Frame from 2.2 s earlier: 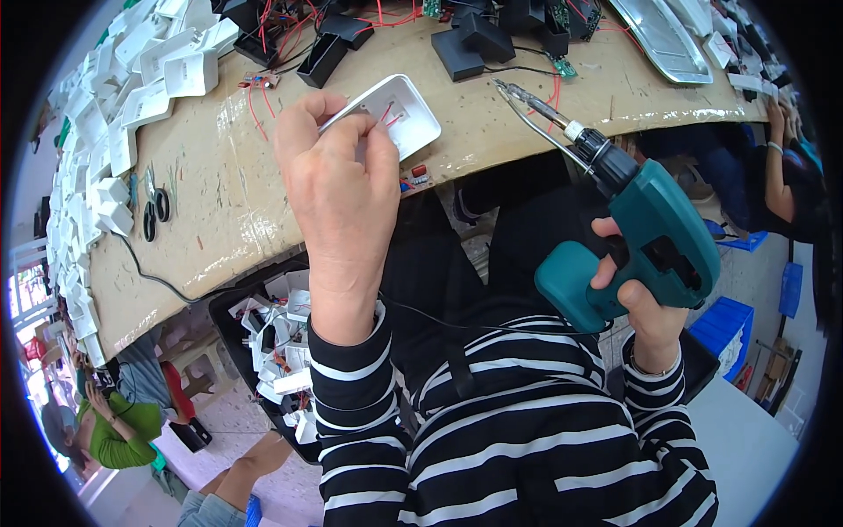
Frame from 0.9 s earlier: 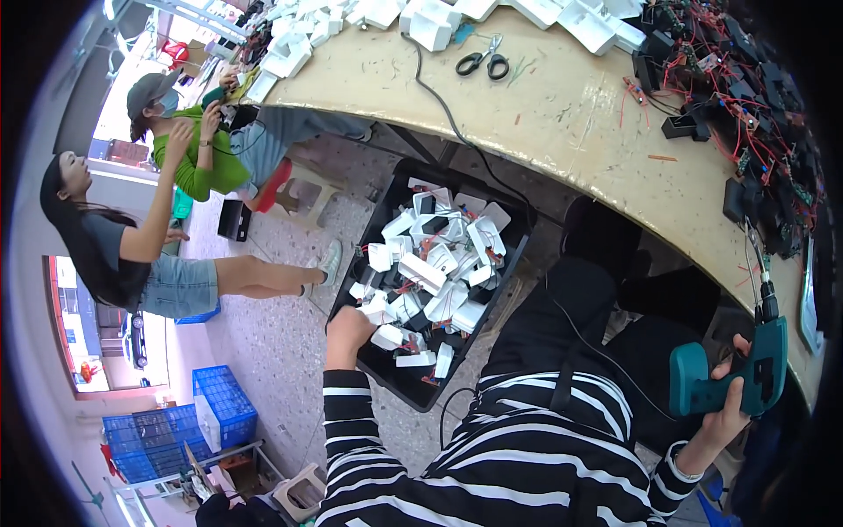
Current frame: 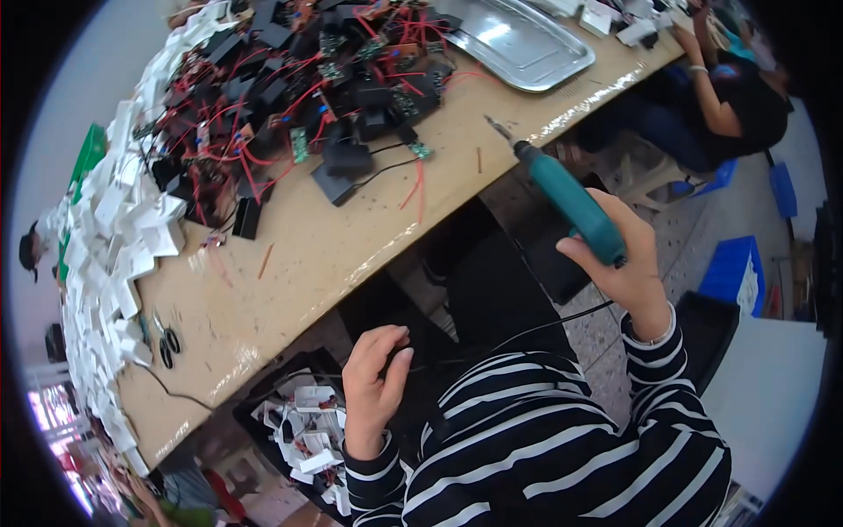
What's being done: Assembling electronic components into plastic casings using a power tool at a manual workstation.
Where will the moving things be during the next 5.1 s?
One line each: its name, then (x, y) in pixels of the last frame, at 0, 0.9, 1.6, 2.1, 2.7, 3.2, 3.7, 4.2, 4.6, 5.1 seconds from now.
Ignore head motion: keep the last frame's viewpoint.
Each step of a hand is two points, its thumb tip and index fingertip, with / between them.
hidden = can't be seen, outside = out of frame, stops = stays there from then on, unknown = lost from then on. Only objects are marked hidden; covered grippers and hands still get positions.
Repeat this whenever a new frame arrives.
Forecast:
teal soldering gun: (574, 204) (624, 152) (637, 183) (612, 159) (603, 148) (624, 171) (629, 176) (627, 163) (623, 148) (609, 149)
white plastic casing: hidden hidden hidden (169, 240) (164, 243) (330, 245) (317, 250) stops
black module with circuit board and red wires: (246, 217) (246, 217) (246, 217) (246, 217) (246, 217) (246, 217) (246, 217) (248, 222) (217, 279) (188, 358)
black module with circuit board and red wires: (255, 185) (255, 185) (255, 185) (255, 185) (255, 185) (255, 185) (255, 185) (255, 185) (207, 241) (238, 298)
right hand: (565, 242)/(583, 189) (607, 180)/(612, 151) (633, 209)/(624, 162) (607, 187)/(595, 151) (596, 173)/(585, 137) (613, 200)/(600, 157) (618, 205)/(607, 161) (616, 188)/(604, 154) (613, 175)/(602, 142) (603, 179)/(584, 143)

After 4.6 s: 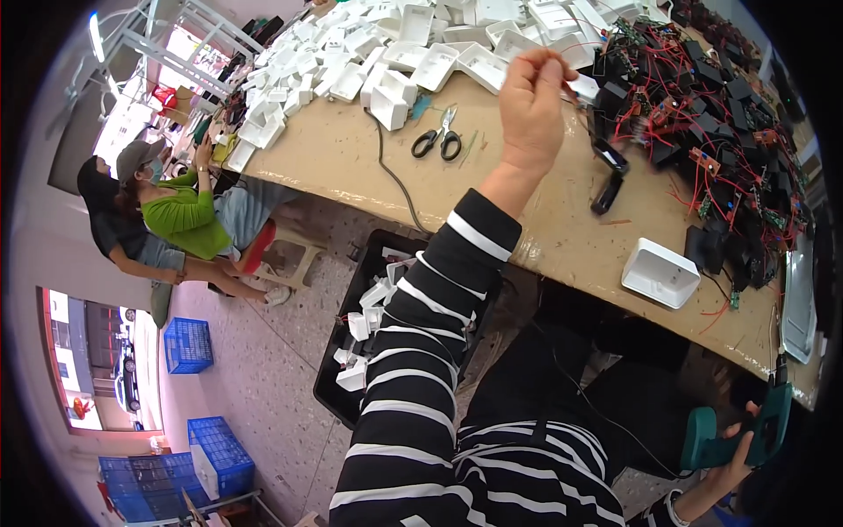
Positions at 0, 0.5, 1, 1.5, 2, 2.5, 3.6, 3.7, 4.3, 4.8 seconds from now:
teal soldering gun: (767, 424) (766, 415) (766, 392) (751, 375) (731, 344) (716, 328) (705, 342) (699, 342) (719, 414) (683, 442)
black module with circuit board and red wires: (607, 194) (485, 183) (538, 222) (544, 230) (585, 256) (588, 260) (606, 274) (602, 273) (609, 266) (598, 267)
black module with circuit board and red wires: (610, 157) (570, 209) stops
left hand: (561, 64)/(567, 62) (597, 164)/(605, 158) (650, 297)/(655, 291) (645, 308)/(648, 302) (651, 296)/(663, 290) (645, 297)/(657, 293) (639, 331)/(650, 330) (637, 335)/(649, 334) (649, 285)/(658, 282) (657, 269)/(658, 262)
right hand: (750, 430)/(765, 407) (749, 426)/(762, 396) (751, 410)/(756, 366) (736, 389)/(740, 336) (721, 359)/(725, 305) (704, 343)/(705, 291) (656, 351)/(678, 332) (661, 349)/(685, 328) (680, 426)/(708, 375) (645, 452)/(669, 413)

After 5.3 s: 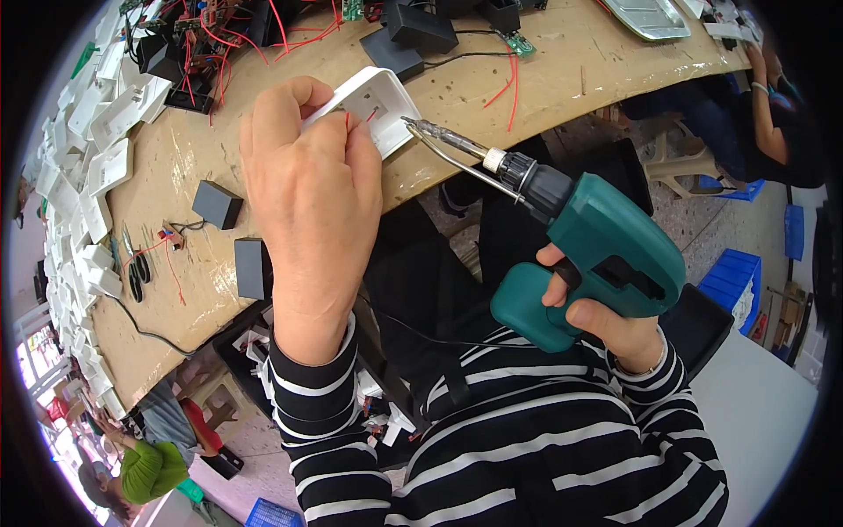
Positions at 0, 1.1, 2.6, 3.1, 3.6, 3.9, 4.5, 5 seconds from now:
teal soldering gun: (609, 248) (596, 214) (588, 215) (595, 218) (596, 219) (620, 229) (647, 223) (648, 221)
white plastic casing: (366, 113) hidden (364, 110) (365, 111) (366, 110) (366, 110) (347, 124) (347, 124)
right hand: (565, 313)/(561, 229) (550, 287)/(551, 207) (545, 295)/(549, 245) (548, 303)/(548, 220) (551, 301)/(552, 210) (572, 309)/(574, 203) (607, 299)/(596, 196) (607, 298)/(596, 192)

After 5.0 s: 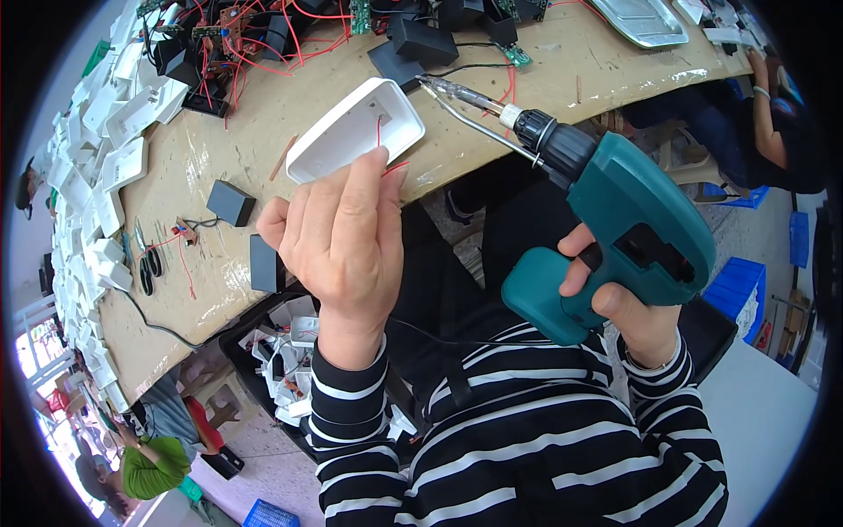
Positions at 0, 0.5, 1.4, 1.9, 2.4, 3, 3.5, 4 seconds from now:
teal soldering gun: (637, 221) (646, 228) (610, 237) (599, 211) (585, 183) (581, 176) stops
white plastic casing: (356, 132) (356, 132) (366, 120) (365, 114) stops
left hand: (389, 176)/(384, 153) (379, 167)/(380, 151) (353, 134)/(348, 133) (352, 123)/(346, 119) (351, 125)/(351, 125) stops
right hand: (597, 295)/(589, 196) (605, 305)/(599, 196) (560, 310)/(564, 234) (553, 289)/(557, 223) (547, 261)/(546, 199) (546, 260)/(546, 184) (545, 260)/(546, 172) (543, 260)/(544, 180)

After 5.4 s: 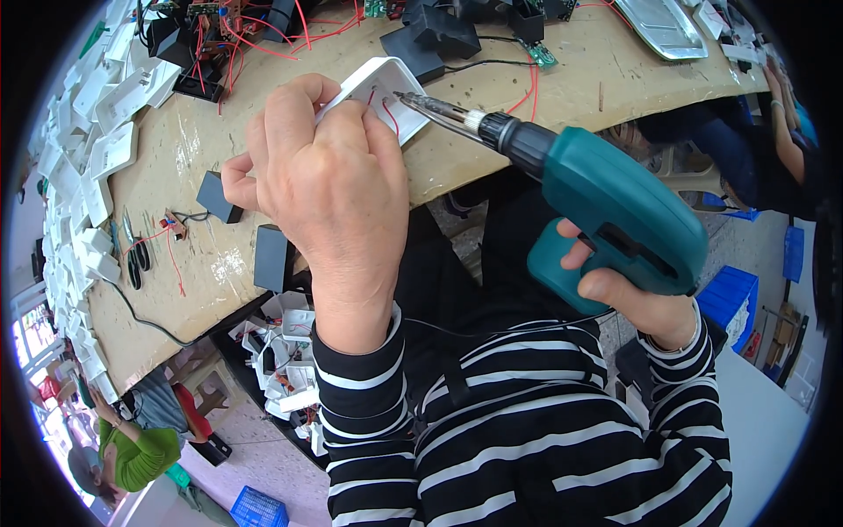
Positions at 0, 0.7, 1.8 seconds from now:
teal soldering gun: (619, 213) (696, 214) (693, 194)
white plastic casing: (375, 104) (372, 118) (330, 407)
left hand: (360, 114)/(357, 123) (396, 159)/(322, 88) (324, 428)/(309, 415)
right hand: (572, 294)/(580, 206) (677, 279)/(659, 167) (681, 244)/(656, 160)

